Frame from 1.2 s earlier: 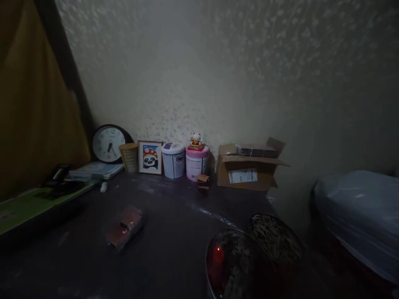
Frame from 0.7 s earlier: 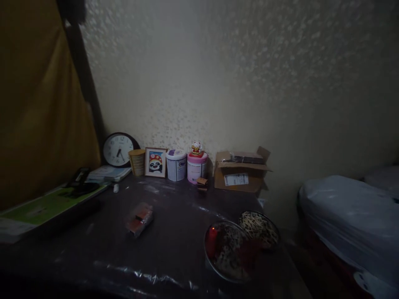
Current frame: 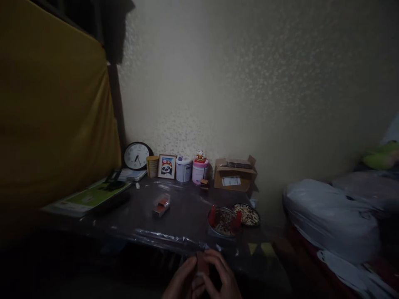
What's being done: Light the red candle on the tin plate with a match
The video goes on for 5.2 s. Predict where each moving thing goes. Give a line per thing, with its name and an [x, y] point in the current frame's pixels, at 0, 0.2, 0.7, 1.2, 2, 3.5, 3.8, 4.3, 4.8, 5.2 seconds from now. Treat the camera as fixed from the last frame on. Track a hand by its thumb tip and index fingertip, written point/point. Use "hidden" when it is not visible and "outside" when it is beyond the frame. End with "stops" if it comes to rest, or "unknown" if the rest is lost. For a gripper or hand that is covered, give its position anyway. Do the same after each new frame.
small brown matchbox: [202, 264] [200, 262] [203, 267] [207, 279] [203, 292] [202, 295] [203, 294] [203, 290] [201, 286] [201, 286]
left hand: [195, 275]/[195, 260] [193, 261]/[197, 257] [198, 264]/[203, 259] [201, 271]/[210, 265] [200, 279]/[212, 276] [199, 281]/[210, 272] [200, 283]/[211, 273] [200, 280]/[211, 272] [198, 278]/[208, 266] [198, 276]/[209, 266]
right hand: [206, 276]/[203, 263] [204, 272]/[200, 262] [206, 278]/[202, 262] [215, 266]/[213, 272] [214, 281]/[211, 289] [214, 284]/[213, 292] [217, 281]/[213, 286] [214, 273]/[213, 276] [212, 270]/[212, 277] [213, 269]/[213, 277]

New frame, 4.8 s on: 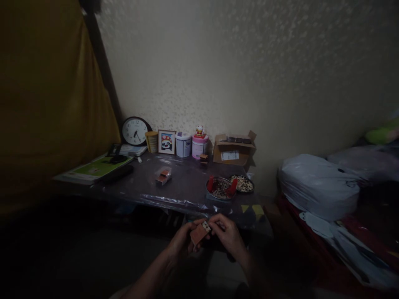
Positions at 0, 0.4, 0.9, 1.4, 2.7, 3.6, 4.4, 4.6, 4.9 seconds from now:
small brown matchbox: [200, 233] [200, 233] [199, 232] [197, 223] [200, 219] stops
wooden matchstick: hidden hidden [211, 220] hidden hidden [209, 213] stops
left hand: [198, 227]/[207, 220] [198, 226]/[207, 220] [197, 225]/[206, 219] [194, 219]/[198, 210] [197, 219]/[199, 212] [199, 219]/[199, 215] stops
right hand: [210, 222]/[210, 226] [211, 221]/[210, 226] [213, 218]/[212, 221] [201, 233]/[204, 214] [212, 219]/[211, 212] [214, 215]/[210, 213] stops

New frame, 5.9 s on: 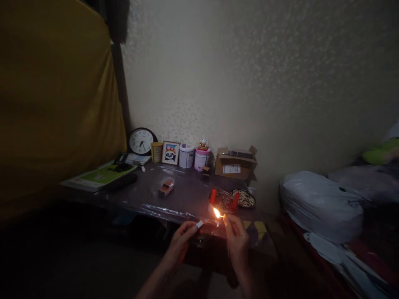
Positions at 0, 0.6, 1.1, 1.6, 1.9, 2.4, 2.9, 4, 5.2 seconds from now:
wooden matchstick: [221, 217] [229, 213] [224, 209] [222, 199] [222, 193] [220, 190] [218, 189] [218, 189] [254, 204]
right hand: [227, 220]/[225, 220] [233, 215]/[231, 215] [229, 213]/[230, 213] [226, 202]/[227, 203] [226, 196]/[225, 197] [224, 192]/[223, 193] [222, 191]/[222, 192] [222, 191]/[222, 192] [257, 205]/[256, 208]

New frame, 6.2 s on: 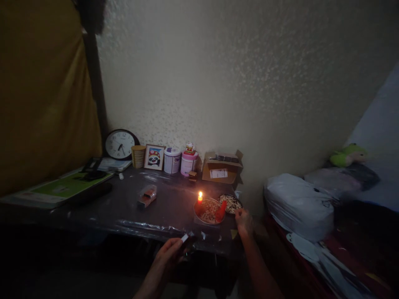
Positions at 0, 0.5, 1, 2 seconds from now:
small brown matchbox: [185, 240] [187, 245] [188, 255] [186, 258]
wooden matchstick: [235, 210] [217, 222] hidden hidden
left hand: [181, 240]/[184, 243] [183, 245]/[184, 249] [189, 258]/[186, 255] [185, 264]/[188, 253]
right hand: [237, 210]/[234, 213] [219, 226]/[217, 233] [191, 259]/[190, 254] [188, 261]/[188, 253]

